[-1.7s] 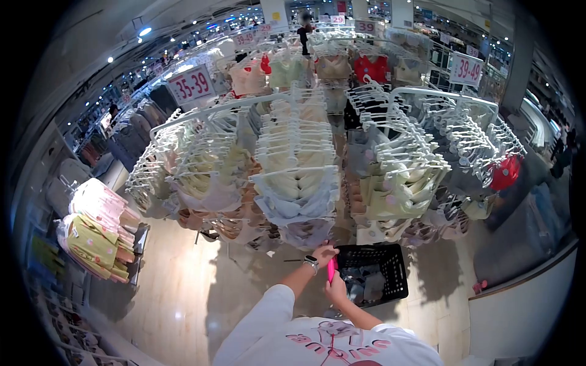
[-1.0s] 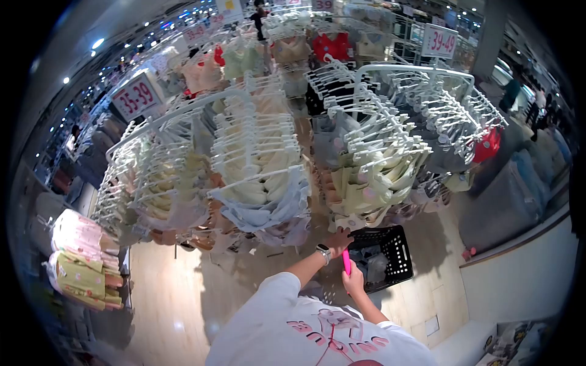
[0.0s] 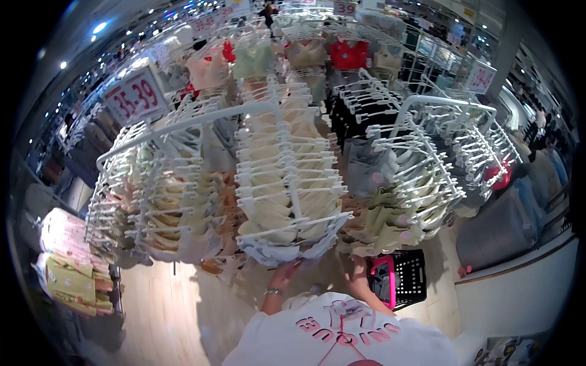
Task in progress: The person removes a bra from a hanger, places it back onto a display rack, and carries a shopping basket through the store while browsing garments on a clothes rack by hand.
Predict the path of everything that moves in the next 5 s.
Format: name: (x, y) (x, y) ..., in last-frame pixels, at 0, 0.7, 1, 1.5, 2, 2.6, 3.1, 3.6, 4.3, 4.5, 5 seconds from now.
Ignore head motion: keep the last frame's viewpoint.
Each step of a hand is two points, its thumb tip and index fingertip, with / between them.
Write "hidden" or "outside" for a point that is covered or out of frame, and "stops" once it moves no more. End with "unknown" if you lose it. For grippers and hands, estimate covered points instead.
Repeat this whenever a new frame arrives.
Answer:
light blue bra: (293, 251) (294, 254) (301, 259) (302, 266) (299, 264) (300, 262) (301, 261) (301, 263) (299, 264) (298, 264) (304, 263)
left hand: (293, 261)/(296, 256) (279, 271)/(280, 269) (284, 277)/(283, 271) (289, 276)/(290, 268) (283, 270)/(286, 261) (284, 274)/(283, 269) (284, 275)/(280, 267) (280, 275)/(283, 267) (281, 276)/(280, 276) (282, 275)/(281, 274) (288, 270)/(289, 270)
right hand: (347, 273)/(355, 257) (326, 257)/(326, 258) (328, 263)/(327, 265) (334, 263)/(328, 264) (342, 253)/(332, 247) (338, 251)/(331, 248) (336, 251)/(327, 249) (337, 253)/(326, 250) (335, 254)/(326, 251) (335, 254)/(326, 252) (340, 255)/(333, 248)

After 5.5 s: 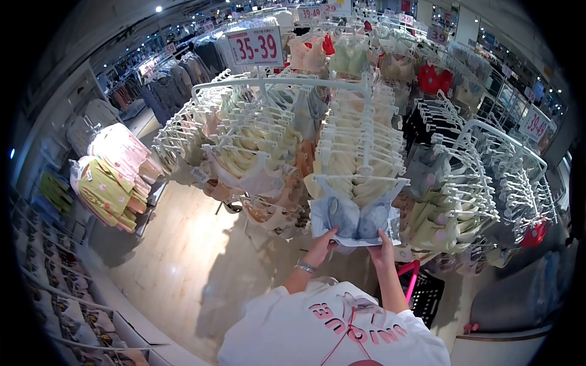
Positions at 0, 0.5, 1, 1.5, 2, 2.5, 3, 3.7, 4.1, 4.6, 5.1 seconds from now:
light blue bra: (353, 221) (352, 222) (355, 226) (353, 225) (352, 221) (352, 222) (350, 215) (352, 219) (352, 219) (355, 217) (341, 216)
left hand: (335, 229)/(337, 230) (329, 236)/(327, 233) (331, 237)/(328, 236) (333, 235)/(336, 234) (334, 231)/(336, 228) (339, 228)/(342, 223) (340, 222)/(340, 218) (320, 223)/(320, 222) (312, 222)/(313, 221) (316, 226)/(315, 225) (315, 226)/(316, 224)
right hand: (380, 230)/(377, 226) (380, 239)/(377, 238) (379, 243)/(379, 243) (380, 238)/(377, 237) (379, 234)/(374, 231) (369, 231)/(371, 225) (366, 228)/(368, 224) (383, 235)/(383, 234) (389, 232)/(387, 232) (394, 233)/(390, 233) (402, 246)/(398, 240)

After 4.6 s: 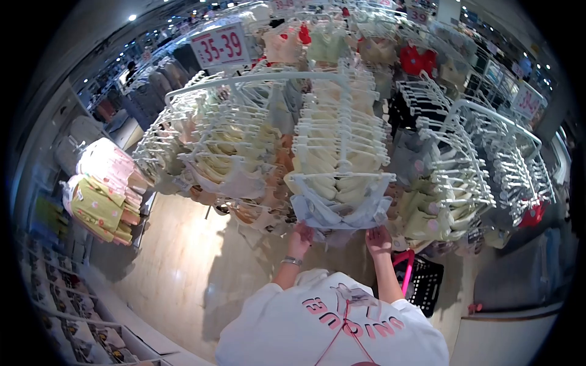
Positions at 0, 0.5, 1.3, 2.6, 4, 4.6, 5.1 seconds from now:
black shopping basket with pink handle: (418, 282) (418, 282) (418, 282) (418, 282) (412, 285) (388, 290) (371, 291)
light blue bra: (341, 212) (329, 211) stops
left hand: (302, 224)/(302, 223) (301, 224)/(303, 222) (326, 238)/(327, 237) (340, 237)/(340, 235) (350, 269)/(352, 262) (353, 292)/(357, 272) (337, 304)/(341, 302)
right hand: (384, 225)/(380, 225) (394, 237)/(389, 231) (379, 246)/(377, 242) (378, 262)/(375, 261) (395, 283)/(399, 285) (354, 301)/(356, 302) (333, 314)/(335, 313)

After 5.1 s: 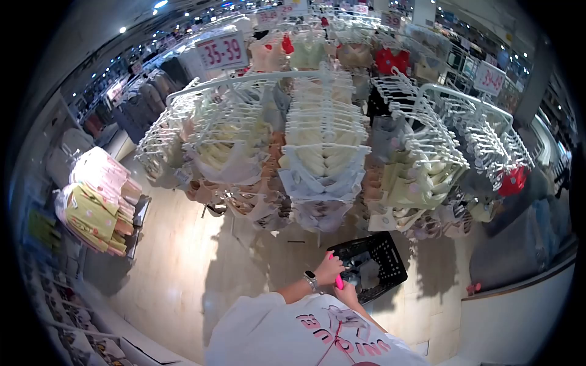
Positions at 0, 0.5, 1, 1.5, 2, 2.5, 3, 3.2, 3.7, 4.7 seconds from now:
black shopping basket with pink handle: (368, 267) (354, 271) (330, 278) (320, 295) (302, 310) (285, 326) (261, 330) (248, 331) (210, 337) (166, 318)
left hand: (337, 274)/(341, 272) (325, 281)/(328, 279) (302, 304)/(303, 300) (286, 328)/(285, 325) (298, 360)/(294, 356) (338, 354)/(333, 352) (306, 341)/(304, 336) (289, 338)/(288, 333) (227, 347)/(222, 342) (172, 331)/(172, 333)
right hand: (335, 286)/(336, 285) (325, 294)/(328, 295) (306, 315)/(311, 315) (288, 339)/(290, 331) (313, 363)/(305, 358) (338, 339)/(333, 339) (302, 323)/(300, 320) (282, 322)/(279, 319) (227, 328)/(227, 326) (174, 317)/(172, 315)

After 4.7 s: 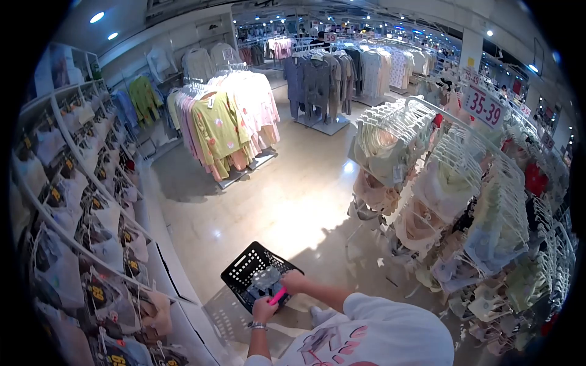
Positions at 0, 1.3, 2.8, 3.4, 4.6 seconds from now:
black shopping basket with pink handle: (261, 279) (206, 235) (183, 189) (168, 184) (165, 161)
left hand: (277, 303)/(273, 303) (213, 245)/(210, 249) (183, 195)/(181, 198) (169, 185)/(168, 188) (160, 165)/(158, 166)
right hand: (289, 290)/(288, 286) (217, 240)/(221, 238) (187, 190)/(189, 190) (174, 182)/(176, 182) (163, 163)/(165, 163)

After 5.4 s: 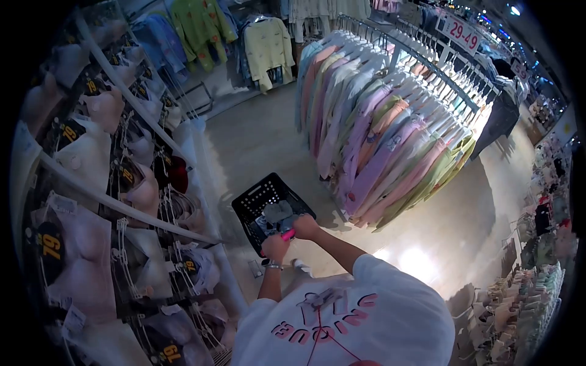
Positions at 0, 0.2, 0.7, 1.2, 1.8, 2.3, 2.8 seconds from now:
black shopping basket with pink handle: (273, 214) (261, 204) (256, 183) (267, 164) (288, 142) stops
purple printed pajama top: (380, 165) (380, 165) (380, 165) (388, 167) (398, 178) (390, 180) (389, 172)
pale green pajama top: hidden hidden (385, 178) (385, 178) (395, 147) (382, 155) (373, 171)
left hand: (287, 237)/(281, 240) (276, 227)/(270, 229) (259, 201)/(253, 204) (252, 186)/(247, 182) (378, 164)/(378, 152) (354, 163)/(355, 166) (342, 191)/(337, 191)
right hand: (295, 234)/(298, 230) (285, 219)/(284, 210) (354, 206)/(364, 193) (362, 190)/(368, 182) (400, 218)/(399, 214) (382, 212)/(383, 208) (354, 192)/(355, 194)

